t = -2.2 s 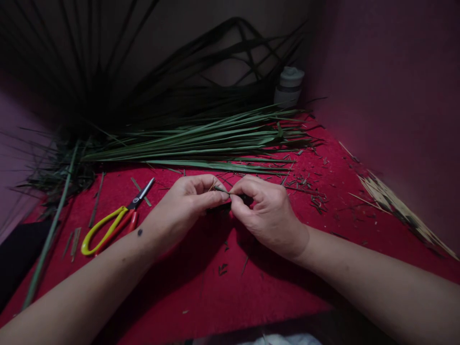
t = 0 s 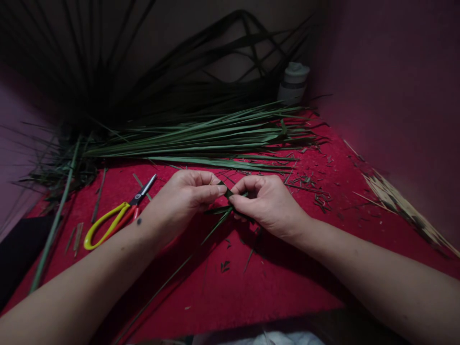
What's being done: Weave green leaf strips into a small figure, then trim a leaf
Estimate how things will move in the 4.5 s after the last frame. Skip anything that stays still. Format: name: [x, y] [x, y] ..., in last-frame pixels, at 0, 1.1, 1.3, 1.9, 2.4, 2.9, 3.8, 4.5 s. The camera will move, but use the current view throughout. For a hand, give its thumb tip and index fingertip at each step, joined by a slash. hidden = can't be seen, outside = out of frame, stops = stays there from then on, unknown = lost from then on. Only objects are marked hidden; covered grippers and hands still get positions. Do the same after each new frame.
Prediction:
short thin leaf rib: hidden hidden hidden [203, 161] [221, 184] [229, 191] stops
left hand: [229, 189]/[219, 199] [231, 185]/[214, 199] [231, 187]/[212, 199] [197, 165]/[200, 164] [210, 186]/[219, 188] [217, 194]/[231, 192] [220, 197]/[234, 200] [221, 198]/[233, 202]

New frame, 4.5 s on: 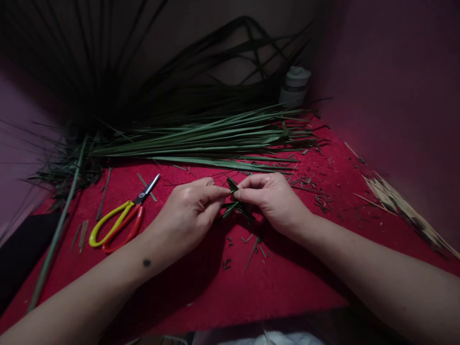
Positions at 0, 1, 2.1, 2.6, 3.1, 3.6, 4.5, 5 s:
woven green leaf figure: [236, 200] [237, 200] [232, 197] [235, 195] [235, 191] stops
left hand: [224, 197]/[235, 202] [223, 198]/[233, 194] [219, 205]/[229, 206] [238, 197]/[236, 207] [232, 200]/[237, 200] [228, 202]/[233, 200] [232, 198]/[237, 206] [234, 194]/[238, 203]
right hand: [235, 195]/[236, 199] [237, 195]/[236, 198] [240, 196]/[232, 203] [243, 193]/[235, 201] stops

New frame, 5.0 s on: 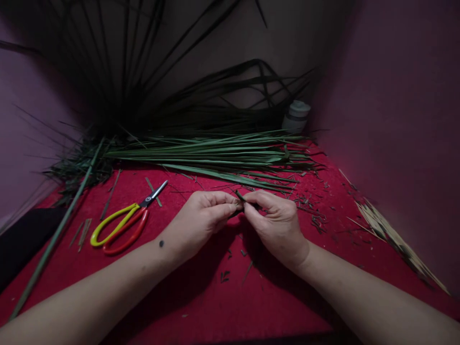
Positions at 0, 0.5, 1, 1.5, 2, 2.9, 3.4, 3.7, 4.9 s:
left hand: [239, 206]/[242, 215] [241, 204]/[243, 215] [237, 206]/[241, 204] [236, 205]/[239, 206] [234, 204]/[239, 205] [239, 204]/[241, 211] [238, 204]/[239, 210] stops
right hand: [248, 203]/[239, 209] [248, 203]/[238, 207] [247, 198]/[240, 202] [244, 200]/[240, 206] [244, 199]/[242, 205] [243, 200]/[241, 203] [244, 200]/[244, 201] [244, 200]/[243, 202] [244, 200]/[247, 194]

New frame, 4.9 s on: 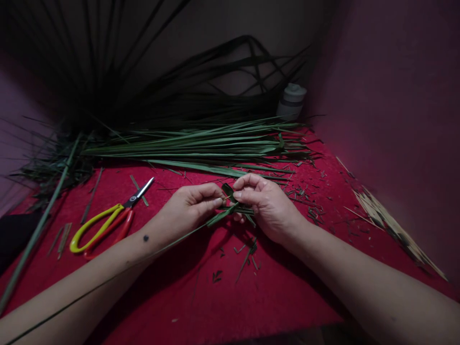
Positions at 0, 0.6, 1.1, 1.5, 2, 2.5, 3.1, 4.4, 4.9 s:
left hand: [227, 202]/[226, 209] [230, 200]/[228, 208] [226, 205]/[226, 210] [226, 202]/[225, 210] [228, 208]/[228, 211] [228, 199]/[223, 209] [218, 198]/[220, 203] [219, 203]/[221, 209] [221, 202]/[222, 210]
right hand: [233, 196]/[238, 189] [232, 192]/[233, 188] [230, 199]/[232, 192] [231, 199]/[232, 191] [229, 203]/[230, 193] [231, 196]/[231, 185] [231, 197]/[232, 193] [227, 203]/[230, 198] [226, 203]/[229, 199]

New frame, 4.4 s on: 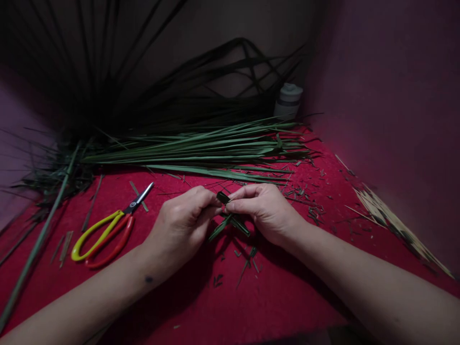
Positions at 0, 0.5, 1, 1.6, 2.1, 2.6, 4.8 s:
woven green leaf figure: [228, 212] [226, 212] [237, 199] [235, 198] [230, 207] [233, 205] [251, 185]
left hand: [218, 207]/[220, 213] [219, 206]/[221, 214] [207, 198]/[207, 204] [223, 196]/[218, 205] [220, 205]/[220, 208] [228, 204]/[222, 210] unknown
right hand: [225, 207]/[228, 201] [224, 207]/[227, 202] [233, 194]/[236, 188] [231, 193]/[236, 187] [222, 213]/[224, 207] [223, 205]/[228, 212] [242, 181]/[247, 184]

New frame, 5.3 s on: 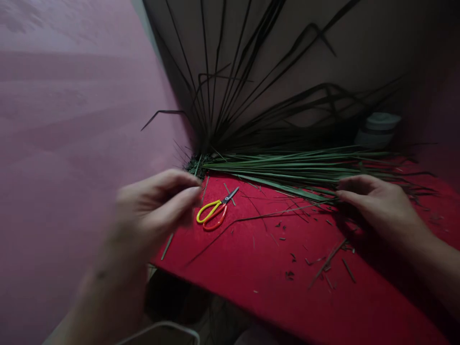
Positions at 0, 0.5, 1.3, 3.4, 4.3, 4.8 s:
woven green leaf figure: [339, 199] hidden hidden hidden [330, 196] [330, 196]
scissors with yellow and red handles: [218, 208] [218, 208] [218, 208] [265, 279] [237, 216] [231, 201]
long thin leaf strip: hidden [344, 134] [367, 159] outside [382, 143] [369, 146]
left hand: [197, 191]/[196, 190] [310, 211]/[304, 215] [307, 240]/[303, 241] [284, 319]/[292, 334] unknown
right hand: [336, 192]/[338, 185] [312, 202]/[305, 198] [323, 196]/[328, 207] [306, 200]/[307, 203] [294, 215]/[297, 220] [293, 212]/[299, 214]

